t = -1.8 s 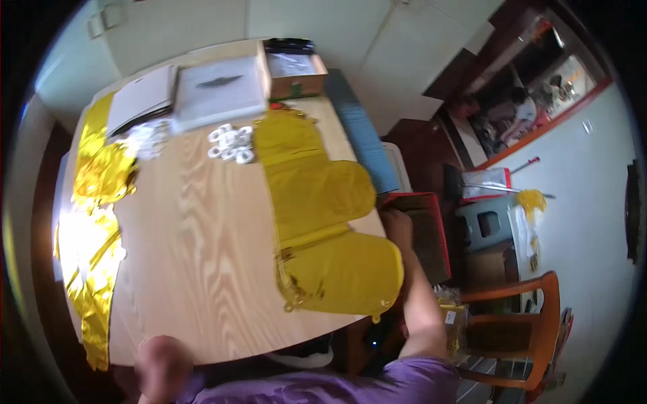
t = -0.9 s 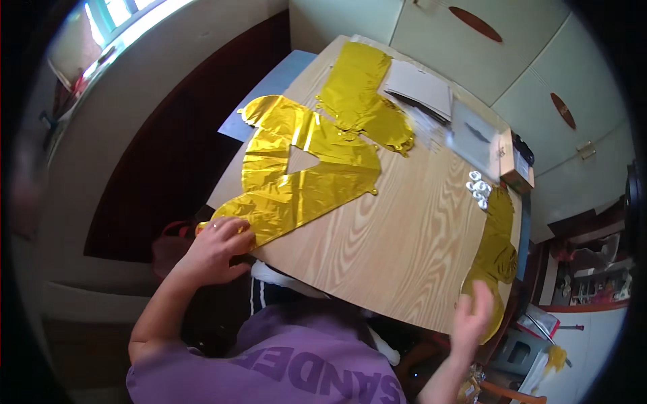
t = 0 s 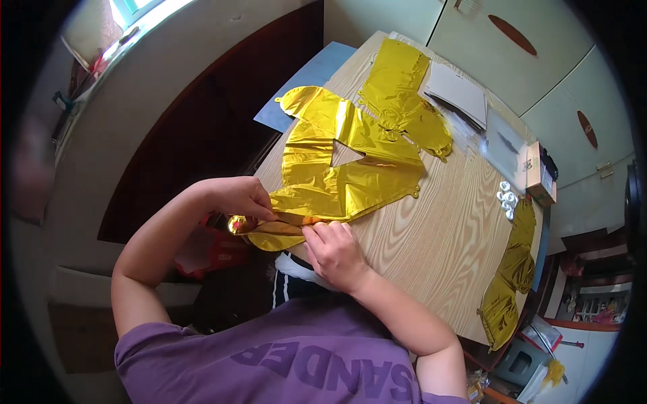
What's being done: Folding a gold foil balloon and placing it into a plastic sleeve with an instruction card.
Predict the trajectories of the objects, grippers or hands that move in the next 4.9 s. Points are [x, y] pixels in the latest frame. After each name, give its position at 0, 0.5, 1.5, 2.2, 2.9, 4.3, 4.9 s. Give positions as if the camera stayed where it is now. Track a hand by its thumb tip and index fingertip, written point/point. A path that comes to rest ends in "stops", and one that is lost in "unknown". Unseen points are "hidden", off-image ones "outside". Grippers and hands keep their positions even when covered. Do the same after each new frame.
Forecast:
gold foil letter A balloon: [339, 174] [338, 155] [312, 81] [230, 86] [454, 218] [446, 228] [444, 237]
left hand: [270, 220]/[267, 219] [266, 141]/[258, 145] [282, 73]/[282, 78] [233, 56]/[233, 59] [443, 209]/[435, 204] [412, 221]/[434, 202] [380, 231]/[380, 197]
right hand: [309, 248]/[307, 232] [298, 258]/[300, 231] [348, 193]/[363, 160] [352, 172]/[378, 147] [464, 272]/[393, 286] [451, 298]/[465, 274] [487, 280]/[494, 273]

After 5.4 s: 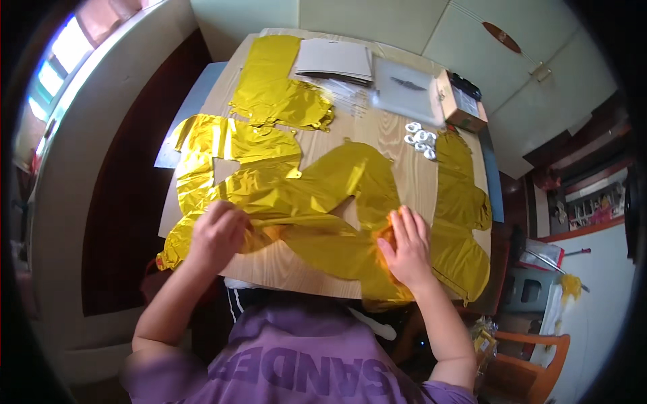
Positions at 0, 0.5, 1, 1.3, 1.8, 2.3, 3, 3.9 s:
gold foil letter A balloon: [329, 207] [348, 214] [340, 197] [354, 210] stops
gold foil letter E balloon: [458, 212] [458, 212] [458, 212] [458, 212] [447, 199] [448, 209] [453, 208] [521, 323]
left hand: [242, 222]/[242, 218] [251, 233]/[255, 225] [272, 215]/[272, 194] [293, 223]/[301, 190] [401, 199]/[410, 184] [433, 193]/[435, 180] [440, 191]/[438, 171] [439, 260]/[454, 216]
right hand: [381, 241]/[394, 214] [384, 244]/[406, 216] [370, 223]/[392, 197] [454, 174]/[455, 179] [440, 162]/[444, 168] [451, 160]/[453, 165] [459, 163]/[459, 167] [558, 325]/[557, 311]

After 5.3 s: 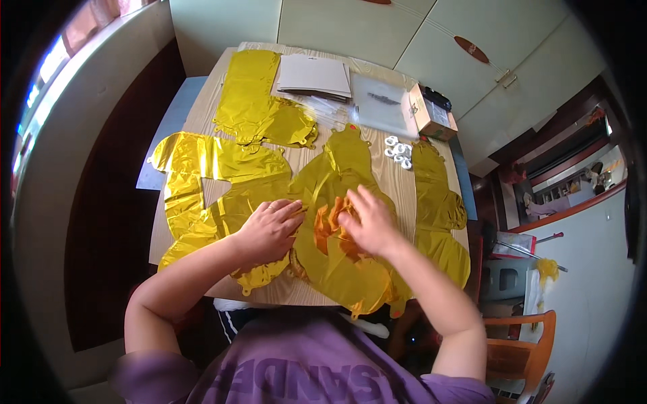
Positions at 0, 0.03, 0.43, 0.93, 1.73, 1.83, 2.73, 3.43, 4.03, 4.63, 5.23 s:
gold foil letter E balloon: [342, 217] [341, 217] [345, 191] stops
gold foil letter L balloon: [253, 104] [253, 104] [253, 104] [253, 104] [249, 102] [252, 101] [249, 102] [253, 103] [297, 217] [358, 225] [350, 227]
left hand: [292, 238]/[302, 215] [295, 240]/[305, 218] [290, 212]/[294, 197] [246, 146]/[246, 143] [255, 136]/[257, 133] [260, 138]/[260, 135] [247, 138]/[244, 133] [241, 108]/[234, 89] [271, 174]/[271, 174] [339, 190]/[331, 152] [324, 207]/[333, 192]
right hand: [342, 211]/[350, 188] [338, 227]/[349, 196] [344, 237]/[352, 203] [309, 158]/[307, 140] [291, 129]/[288, 123] [295, 129]/[296, 129] [275, 136]/[271, 127] [275, 110]/[269, 109] [336, 291]/[328, 280] [367, 305]/[362, 293] [360, 296]/[355, 284]

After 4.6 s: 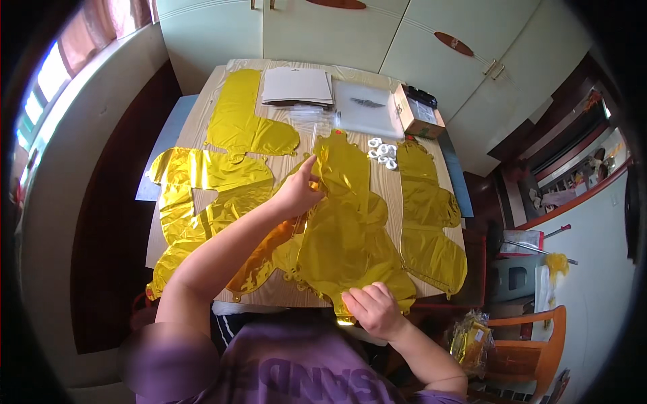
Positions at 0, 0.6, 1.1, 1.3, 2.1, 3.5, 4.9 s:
left hand: [321, 194]/[313, 158] [306, 211]/[313, 196] [307, 248]/[318, 230] [306, 247]/[316, 232] [304, 251]/[314, 239] [302, 267]/[315, 254] [305, 269]/[318, 256]
right hand: [352, 306]/[346, 294] [345, 298]/[339, 285] [350, 298]/[346, 284] [350, 294]/[347, 282] [349, 300]/[344, 289] [398, 315]/[410, 307] [387, 299]/[394, 299]

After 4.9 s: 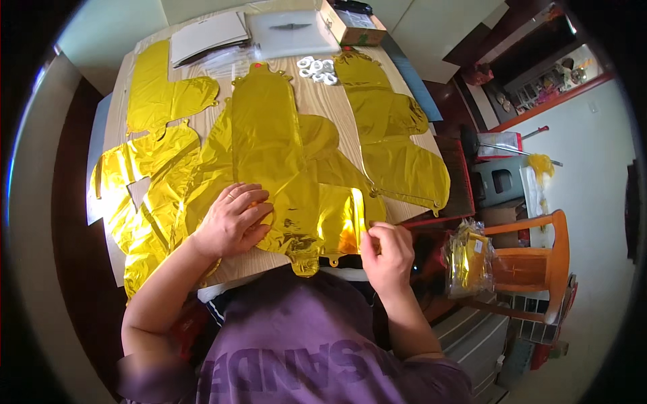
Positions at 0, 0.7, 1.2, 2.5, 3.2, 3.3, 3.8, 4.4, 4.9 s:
gold foil letter E balloon: [319, 137] [319, 137] [319, 137] [319, 137] [319, 137] [319, 137] [320, 159] [313, 157] [312, 153]
gold foil letter L balloon: [275, 167] [265, 162] stops
left hand: [262, 225]/[270, 205] [259, 235]/[267, 205] [257, 232]/[266, 203] [280, 231]/[285, 207] [277, 227]/[284, 206] stops
right hand: [365, 234]/[372, 232] [274, 245]/[275, 236] [304, 207]/[311, 178] [302, 212]/[303, 176] [321, 283]/[317, 256] [326, 295]/[323, 273] [346, 223]/[365, 218] [357, 206]/[361, 193] [327, 210]/[332, 188]

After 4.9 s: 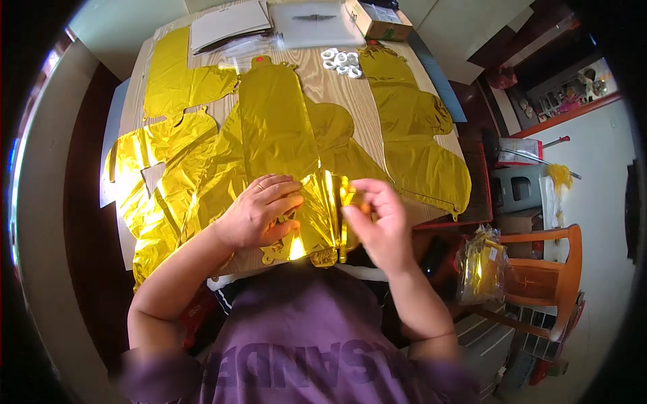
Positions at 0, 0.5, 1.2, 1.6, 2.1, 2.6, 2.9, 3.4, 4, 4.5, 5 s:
gold foil letter E balloon: [334, 146] [329, 143] [332, 125] [332, 125] [332, 125] [332, 125] [332, 125] [332, 125] [332, 125] [332, 125] [312, 130]
left hand: [291, 223]/[300, 199] [282, 225]/[295, 197] [289, 222]/[302, 195] [280, 190]/[290, 175] [306, 197]/[325, 165] [305, 201]/[324, 184] [312, 207]/[326, 185] [311, 208]/[324, 184] [313, 204]/[325, 180] [289, 182]/[291, 151] [291, 182]/[291, 151]
right hand: [346, 207]/[353, 185] [334, 217]/[331, 197] [323, 222]/[324, 186] [323, 223]/[323, 186] [320, 229]/[320, 185] [339, 268]/[330, 231] [340, 275]/[328, 244] [347, 239]/[340, 220] [336, 251]/[331, 228] [343, 134]/[349, 126] [312, 119]/[317, 114]

